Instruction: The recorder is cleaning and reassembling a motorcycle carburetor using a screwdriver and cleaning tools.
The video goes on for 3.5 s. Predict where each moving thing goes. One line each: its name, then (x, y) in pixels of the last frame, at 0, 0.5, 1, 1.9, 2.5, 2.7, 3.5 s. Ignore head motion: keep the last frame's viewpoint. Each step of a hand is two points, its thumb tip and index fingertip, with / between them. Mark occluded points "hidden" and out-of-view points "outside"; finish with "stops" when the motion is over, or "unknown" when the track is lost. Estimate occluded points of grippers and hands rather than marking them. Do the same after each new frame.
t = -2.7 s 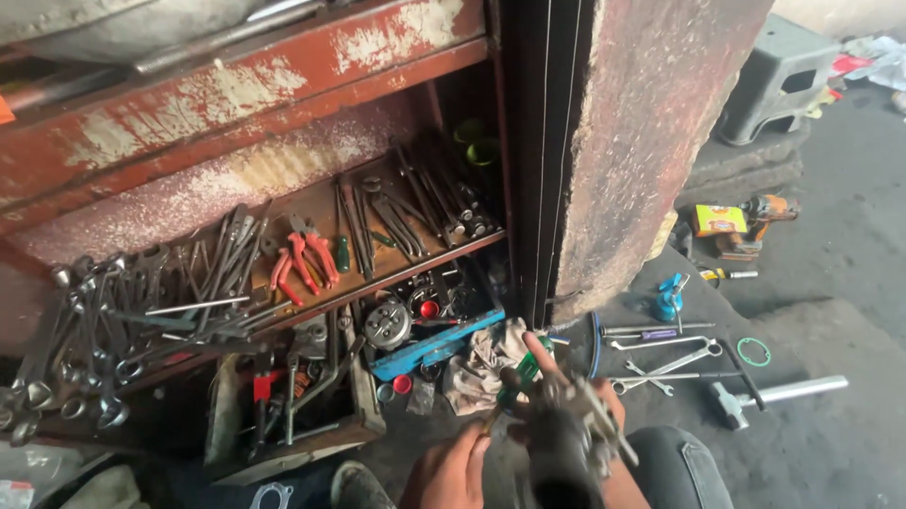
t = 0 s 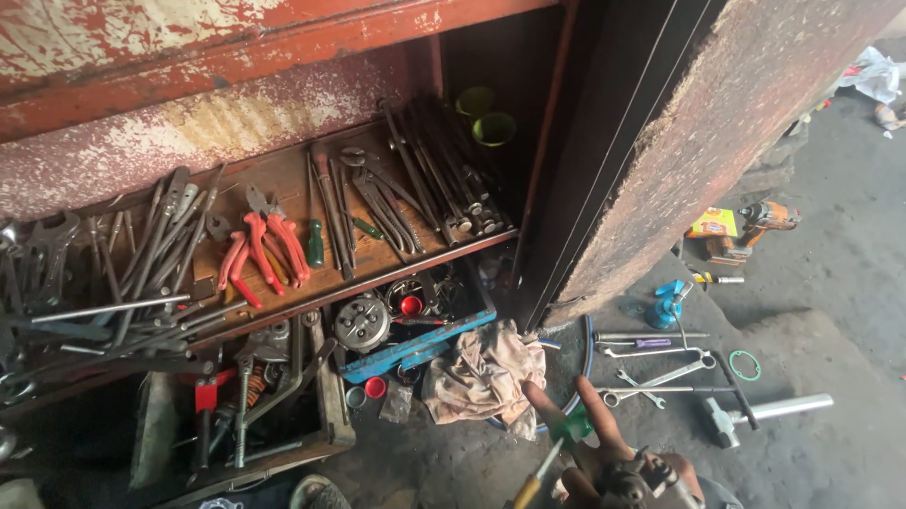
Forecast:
carburetor with black rubber intake hose: hidden (566, 493) outside outside outside outside outside
long yellow screwdriver with green handle: hidden (488, 500) outside outside outside outside outside

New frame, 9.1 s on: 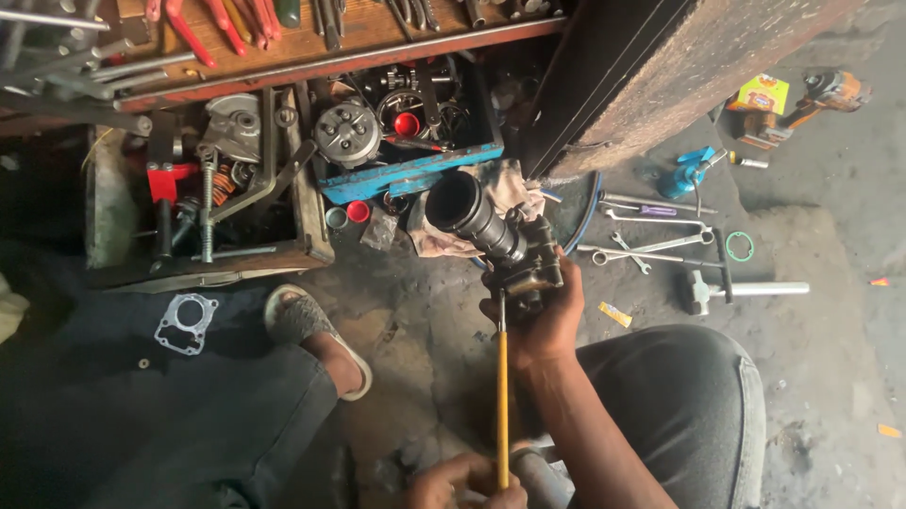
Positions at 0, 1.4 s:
carburetor with black rubber intake hose: (507, 252) (489, 261)
long yellow screwdriver with green handle: (503, 431) (531, 422)
left hand: (509, 497)/(512, 483) (515, 452)/(513, 440)
right hand: (564, 253)/(524, 237) (541, 253)/(500, 250)

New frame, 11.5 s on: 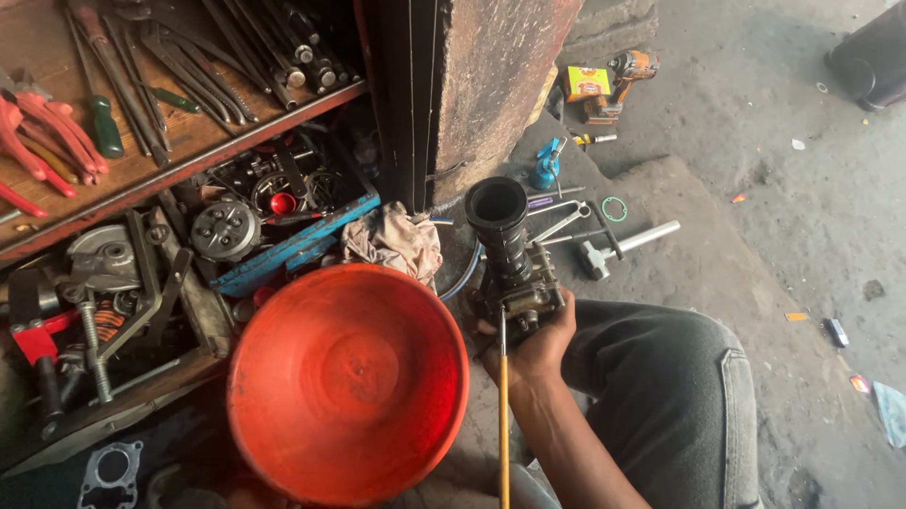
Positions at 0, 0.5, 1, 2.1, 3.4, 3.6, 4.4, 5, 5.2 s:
carburetor with black rubber intake hose: (515, 269) (504, 272) (485, 274) (431, 301) (433, 296) (436, 293) (423, 300) stops
long yellow screwdriver with green handle: hidden hidden (482, 464) (472, 476) (476, 465) (469, 468) (466, 467) (454, 462) (451, 472)
right hand: (556, 283)/(502, 269) (558, 284)/(509, 270) (544, 284)/(511, 269) (486, 294)/(448, 293) (488, 288)/(435, 295) (490, 287)/(436, 292) (478, 290)/(447, 287) stops

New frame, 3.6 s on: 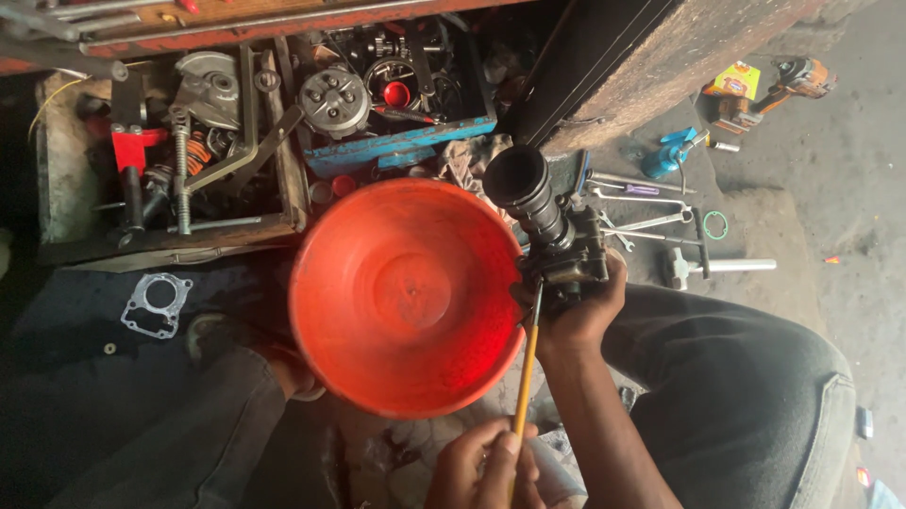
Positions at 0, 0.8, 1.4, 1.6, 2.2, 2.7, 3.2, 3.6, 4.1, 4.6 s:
carburetor with black rubber intake hose: (552, 238) (536, 240) (530, 241) (529, 240) (517, 251) (497, 264) (518, 252) (524, 240) (532, 232) (538, 239)
long yellow screwdriver with green handle: (521, 417) (520, 416) (512, 406) (511, 415) (444, 381) (461, 346) (380, 363) (354, 369) (528, 443) (522, 441)
left hand: (512, 442)/(525, 435) (531, 430)/(518, 436) (522, 415)/(527, 417) (506, 405)/(521, 401) (477, 343)/(480, 348) (500, 315)/(504, 324) (390, 315)/(386, 312) (388, 352)/(390, 332) (509, 505)/(515, 462) (509, 494)/(512, 439)
right hand: (614, 253)/(552, 237) (604, 251)/(564, 237) (599, 252)/(562, 238) (600, 254)/(564, 236) (577, 255)/(528, 247) (562, 275)/(531, 265) (571, 262)/(532, 257) (572, 261)/(530, 244) (585, 248)/(548, 236) (611, 251)/(545, 249)

